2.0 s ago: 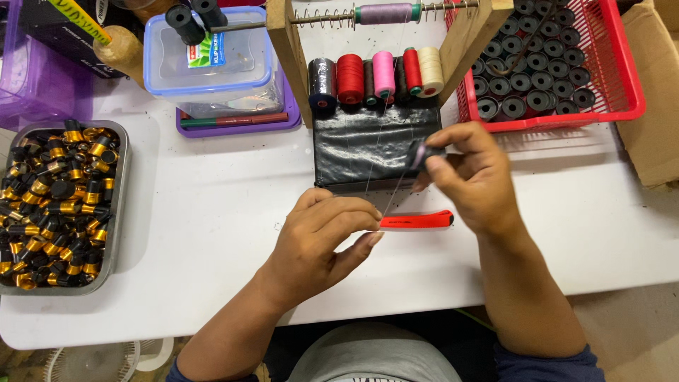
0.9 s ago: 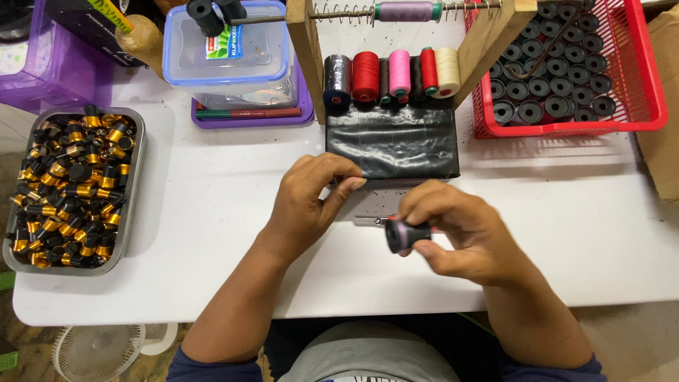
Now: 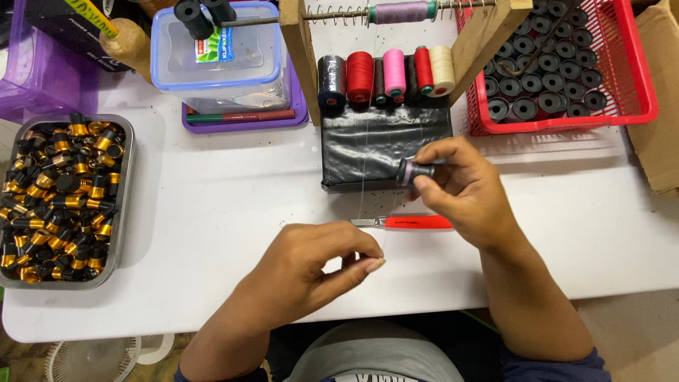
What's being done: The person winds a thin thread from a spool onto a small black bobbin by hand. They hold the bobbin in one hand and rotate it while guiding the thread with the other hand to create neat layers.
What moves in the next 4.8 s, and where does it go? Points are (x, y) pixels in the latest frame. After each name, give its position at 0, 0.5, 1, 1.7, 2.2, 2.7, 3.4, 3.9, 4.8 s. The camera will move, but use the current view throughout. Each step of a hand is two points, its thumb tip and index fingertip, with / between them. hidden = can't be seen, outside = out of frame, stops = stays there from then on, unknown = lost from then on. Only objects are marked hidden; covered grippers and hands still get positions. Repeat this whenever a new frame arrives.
small black bobbin with lilac thread: (416, 172) (373, 215) (385, 237) (469, 160) (404, 175) (369, 219) (379, 230) (448, 198) (383, 200)
left hand: (375, 261)/(375, 264) (336, 199)/(334, 196) (348, 171)/(348, 172) (390, 243)/(396, 228) (365, 243)/(362, 250) (339, 196)/(342, 192) (346, 176)/(346, 174) (385, 219)/(390, 198) (346, 226)/(344, 228)
right hand: (418, 182)/(423, 162) (376, 228)/(378, 206) (389, 254)/(388, 228) (471, 177)/(489, 149) (405, 191)/(409, 167) (371, 230)/(370, 207) (383, 245)/(384, 222) (454, 215)/(463, 185) (385, 213)/(382, 193)

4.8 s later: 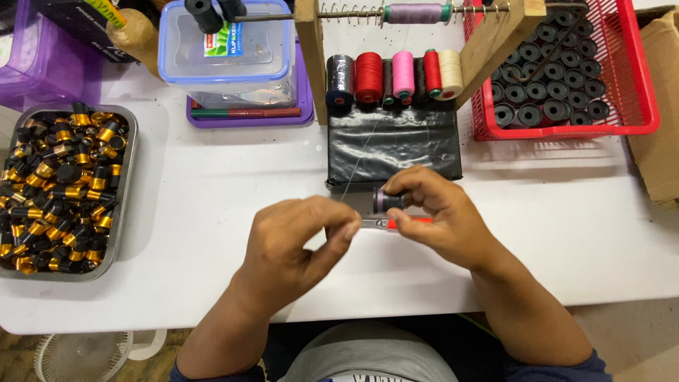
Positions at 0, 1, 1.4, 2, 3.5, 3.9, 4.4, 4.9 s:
small black bobbin with lilac thread: (388, 201) (418, 241) (495, 176) (402, 187) (494, 173) (441, 168) (391, 193) (380, 205)
left hand: (355, 224)/(352, 227) (362, 176)/(363, 175) (386, 225)/(396, 193) (368, 251)/(368, 248) (401, 260)/(412, 222) (392, 265)/(395, 266) (357, 231)/(353, 236) (338, 193)/(340, 194)
right hand: (390, 213)/(388, 194) (418, 258)/(415, 233) (506, 193)/(520, 165) (401, 198)/(403, 177) (502, 186)/(514, 161) (441, 181)/(449, 157) (391, 207)/(390, 188) (383, 216)/(382, 195)

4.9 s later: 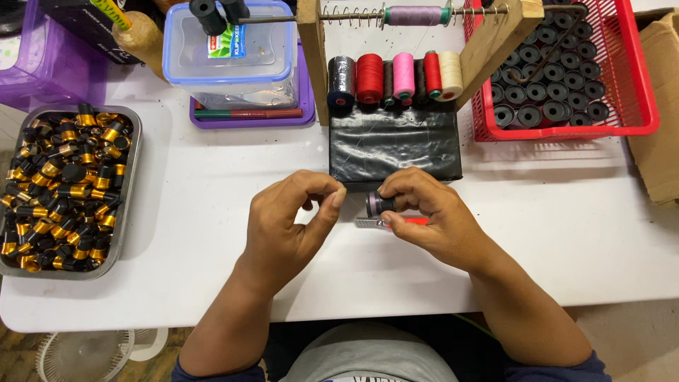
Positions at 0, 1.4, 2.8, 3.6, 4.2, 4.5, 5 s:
small black bobbin with lilac thread: (381, 205) (436, 255) (379, 218) (417, 250) (473, 166) (433, 172) (380, 219)
left hand: (338, 191)/(341, 192) (362, 176)/(360, 175) (344, 191)/(344, 190) (358, 168)/(360, 167) (402, 291)/(413, 256) (387, 279)/(387, 276) (344, 188)/(346, 189)
right hand: (383, 215)/(382, 194) (445, 271)/(435, 243) (378, 229)/(377, 207) (419, 265)/(414, 240) (474, 172)/(483, 153) (435, 180)/(440, 160) (377, 228)/(378, 208)

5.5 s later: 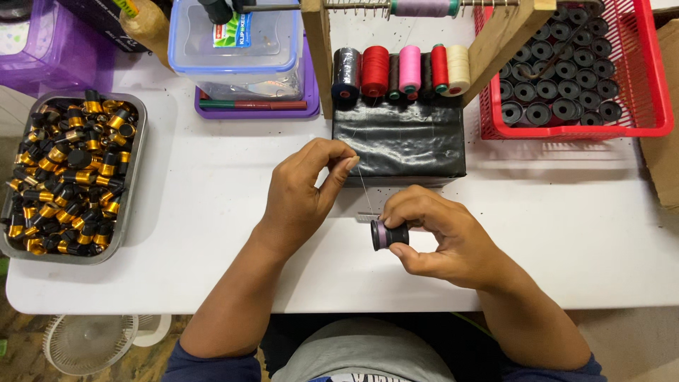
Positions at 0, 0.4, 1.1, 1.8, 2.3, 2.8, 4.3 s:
small black bobbin with lilac thread: (389, 235) (445, 229) (430, 170) (381, 207) (383, 211) (386, 218) (393, 193)
left hand: (352, 157)/(354, 156) (375, 176)/(375, 172) (389, 241)/(389, 241) (349, 173)/(353, 172) (351, 163)/(355, 164) (355, 164)/(357, 163) (360, 203)/(365, 200)
right hand: (391, 245)/(389, 224) (452, 246)/(452, 217) (430, 179)/(436, 159) (379, 220)/(379, 200) (381, 225)/(381, 205) (386, 231)/(387, 215) (388, 205)/(395, 182)

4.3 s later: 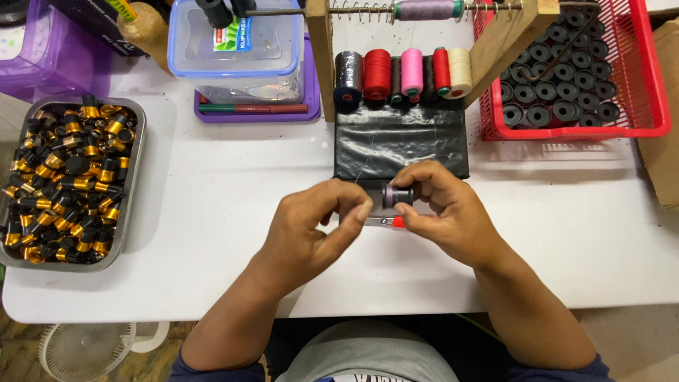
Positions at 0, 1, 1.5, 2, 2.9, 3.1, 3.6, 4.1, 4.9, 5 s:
small black bobbin with lilac thread: (398, 196) (402, 224) (441, 192) (419, 181) (400, 202) (401, 205) (407, 199) (401, 194) (403, 208) (403, 210)
left hand: (367, 208)/(372, 205) (371, 174)/(372, 178) (395, 198)/(398, 200) (395, 204)/(399, 205) (387, 188)/(390, 187) (384, 187)/(387, 186) (403, 218)/(399, 177) (400, 215)/(394, 173) (395, 213)/(398, 199) (395, 211)/(397, 201)
right hand: (392, 208)/(400, 186) (403, 239)/(403, 216) (436, 206)/(446, 184) (415, 190)/(423, 172) (401, 210)/(404, 190) (402, 215)/(406, 192) (408, 212)/(411, 189) (415, 210)/(413, 173) (389, 219)/(392, 187) (386, 218)/(388, 190)

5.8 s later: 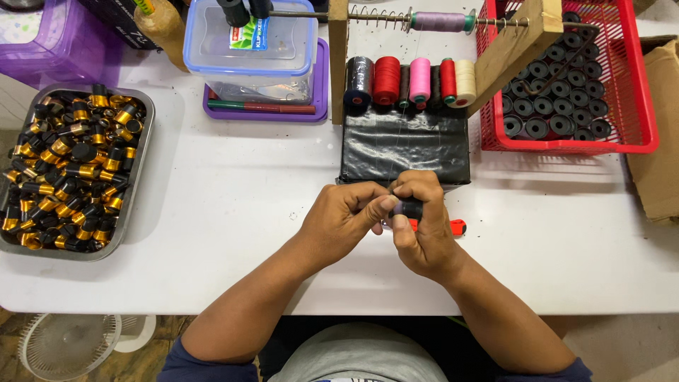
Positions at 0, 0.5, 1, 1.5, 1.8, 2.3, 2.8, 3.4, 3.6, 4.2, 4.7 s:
left hand: (394, 192)/(398, 213) (394, 191)/(396, 218) (392, 192)/(396, 223) (395, 200)/(407, 213) (398, 200)/(407, 218) (395, 199)/(402, 221) (399, 214)/(411, 195) (393, 218)/(405, 203) (396, 215)/(407, 203) (392, 207)/(408, 210) (399, 220)/(407, 190)
right hand: (401, 216)/(400, 196) (397, 218)/(397, 198) (392, 217)/(396, 196) (396, 213)/(400, 192) (404, 213)/(403, 196) (398, 214)/(400, 194) (402, 213)/(404, 191) (395, 217)/(403, 191) (397, 216)/(406, 190) (398, 219)/(401, 198) (415, 222)/(419, 177)

